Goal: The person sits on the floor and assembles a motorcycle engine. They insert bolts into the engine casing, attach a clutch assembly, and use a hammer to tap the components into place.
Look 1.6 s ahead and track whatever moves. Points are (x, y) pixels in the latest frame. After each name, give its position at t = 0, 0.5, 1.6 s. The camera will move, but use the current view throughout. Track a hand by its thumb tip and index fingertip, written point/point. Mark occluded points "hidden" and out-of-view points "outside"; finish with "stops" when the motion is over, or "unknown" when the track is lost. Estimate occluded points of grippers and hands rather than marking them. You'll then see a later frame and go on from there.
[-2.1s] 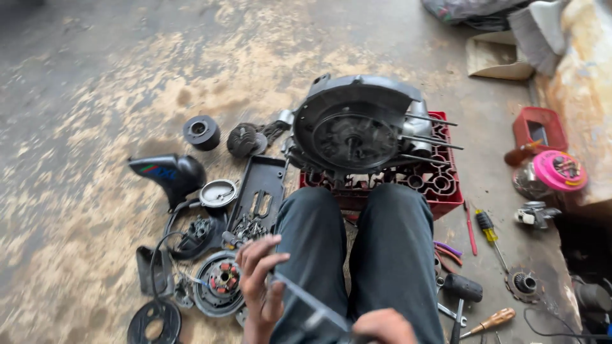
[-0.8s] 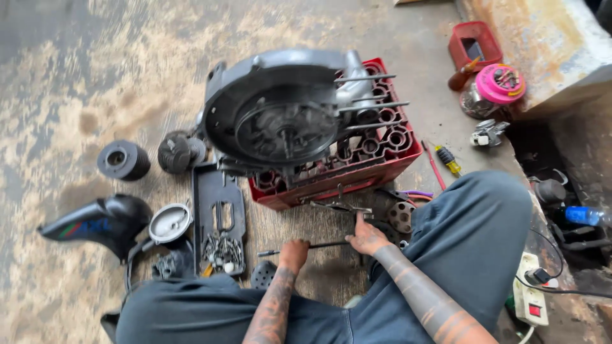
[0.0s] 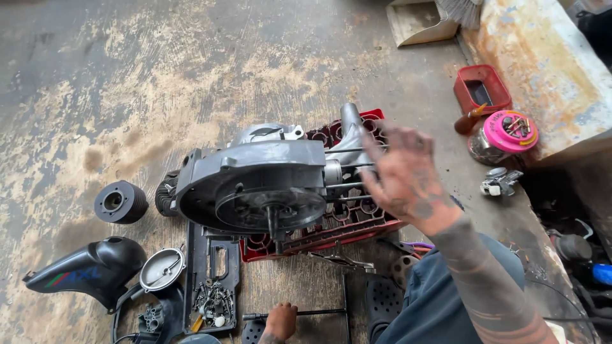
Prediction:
black T-handle socket wrench: (308, 312) (309, 316) (305, 334)
right hand: (366, 167)/(359, 135) (354, 186)/(339, 170) (392, 178)/(385, 175)

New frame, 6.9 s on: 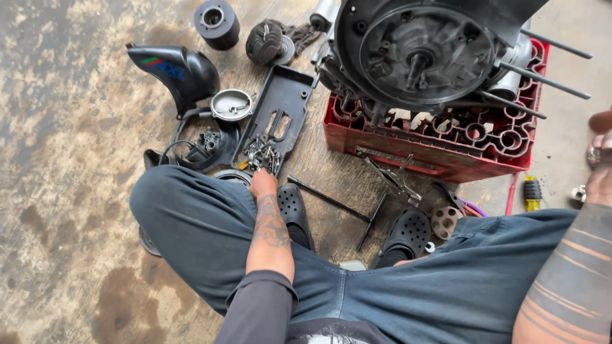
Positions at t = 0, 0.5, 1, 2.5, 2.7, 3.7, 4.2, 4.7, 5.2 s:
long steel bolt: hidden hidden (270, 178) (283, 117) (280, 104) (327, 99) (325, 63) (328, 62) hidden
left hand: (271, 175)/(266, 174) (288, 155)/(288, 148) (274, 175)/(275, 174) (288, 123)/(273, 119) (294, 109)/(283, 92) (332, 109)/(318, 70) (320, 68)/(326, 50) (291, 78)/(292, 59) (253, 138)/(255, 131)

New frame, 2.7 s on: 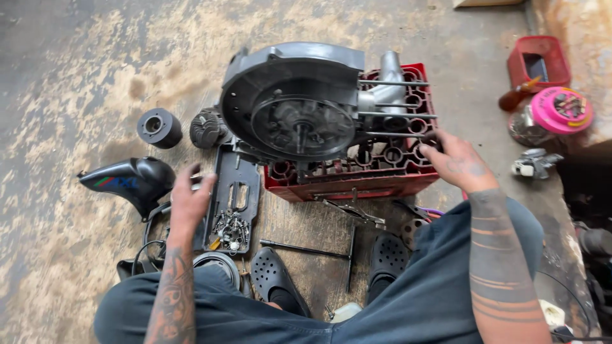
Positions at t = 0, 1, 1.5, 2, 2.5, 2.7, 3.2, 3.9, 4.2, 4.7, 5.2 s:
long steel bolt: (203, 178) (251, 155) (235, 128) (239, 126) hidden hidden hidden hidden hidden hidden hidden
small bunch of steel bolts: hidden hidden hidden hidden hidden hidden (230, 204) (214, 193) (205, 178) (240, 229) (257, 274)
left hand: (214, 179)/(203, 166) (257, 162)/(234, 134) (229, 135)/(233, 117) (210, 149)/(208, 132) (205, 205)/(206, 197) (209, 215)/(212, 206) (233, 208)/(233, 202) (208, 187)/(210, 184) (197, 176)/(202, 165) (243, 218)/(246, 207) (177, 215)/(187, 191)
right hand: (424, 148)/(425, 143) (371, 158)/(380, 147) (383, 160)/(386, 157) (388, 155)/(394, 154) (376, 140)/(373, 129) (370, 141)/(378, 140) (381, 149)/(376, 140) (366, 154)/(390, 160) (354, 165)/(367, 146) (252, 255)/(237, 238) (249, 278)/(228, 257)

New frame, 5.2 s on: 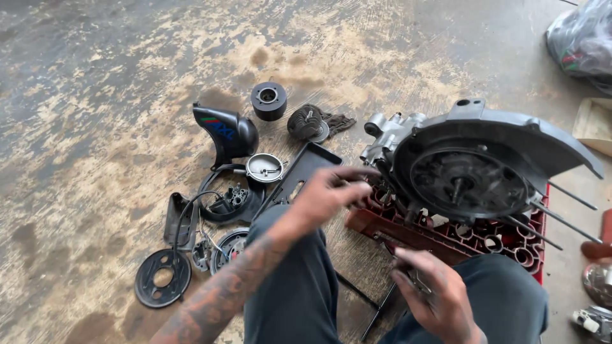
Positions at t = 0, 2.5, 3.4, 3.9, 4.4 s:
small bunch of steel bolts: (417, 280) hidden (443, 266) (485, 289) (486, 286)
left hand: (364, 189)/(378, 174) (300, 179)/(301, 172) (265, 207)/(249, 193) (381, 146)/(374, 117) (400, 148)/(400, 129)
right hand: (394, 279)/(397, 250) (421, 297)/(412, 282) (441, 274)/(438, 260) (479, 285)/(472, 276) (476, 283)/(473, 275)

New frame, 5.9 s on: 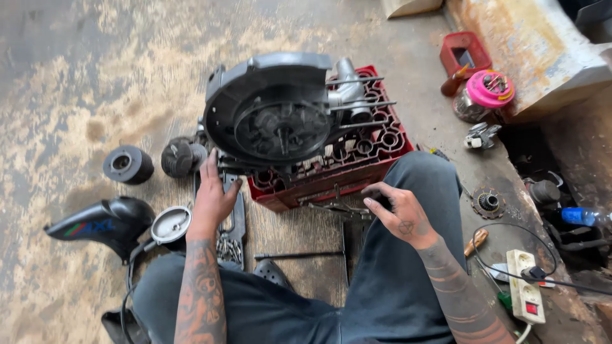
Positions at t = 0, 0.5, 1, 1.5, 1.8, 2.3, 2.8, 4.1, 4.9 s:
black T-handle socket wrench: (308, 254) (308, 254) (308, 254) (308, 254) (308, 254) (308, 254) (308, 254) (308, 254) (303, 235)
steel locking pliers: (342, 209) (342, 209) (336, 204) (337, 197) (371, 204) (440, 210) (456, 210) stops
purple-handled pliers: (417, 195) (417, 195) (417, 195) (417, 195) (417, 195) (417, 195) (417, 195) (438, 166) (431, 165)
left hand: (240, 185)/(213, 149) (243, 183)/(213, 148) (241, 186)/(217, 157) (233, 197)/(216, 177) (221, 196)/(205, 175) (230, 178)/(207, 152) (248, 178)/(230, 158) (241, 184)/(227, 171) (236, 183)/(220, 169)
right hand: (367, 199)/(364, 196) (348, 217)/(358, 199) (341, 202)/(348, 194) (344, 200)/(353, 202) (377, 196)/(383, 191) (433, 200)/(437, 196) (432, 180)/(438, 177) (422, 176)/(430, 176) (326, 245)/(327, 231)

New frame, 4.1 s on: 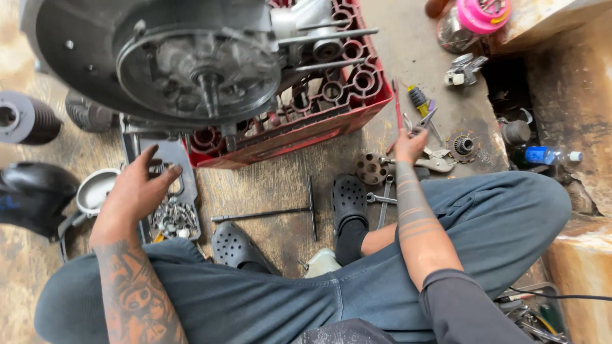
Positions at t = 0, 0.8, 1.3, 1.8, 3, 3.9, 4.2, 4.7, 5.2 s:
black T-handle socket wrench: (271, 212) (269, 206) (395, 173) (405, 119) (322, 177) stops
red plastic crate: (292, 110) (292, 110) (292, 110) (292, 110) (289, 109) (248, 144) stops
grey metal engine casing: (182, 59) (182, 59) (182, 59) (182, 59) (206, 35) (175, 65) stops
left hand: (176, 169)/(154, 148) (168, 169)/(144, 146) (172, 168)/(150, 144) (179, 195)/(161, 171) (190, 177)/(180, 154) (176, 167)/(170, 150) (178, 165)/(176, 144) (181, 152)/(182, 138) (155, 150)/(182, 147)
right hand: (402, 129)/(411, 129) (295, 208)/(296, 193) (421, 161)/(428, 159) (407, 128)/(414, 125) (374, 112)/(380, 100) (279, 178)/(292, 163) (251, 198)/(264, 175) (261, 195)/(273, 157) (243, 209)/(252, 173)

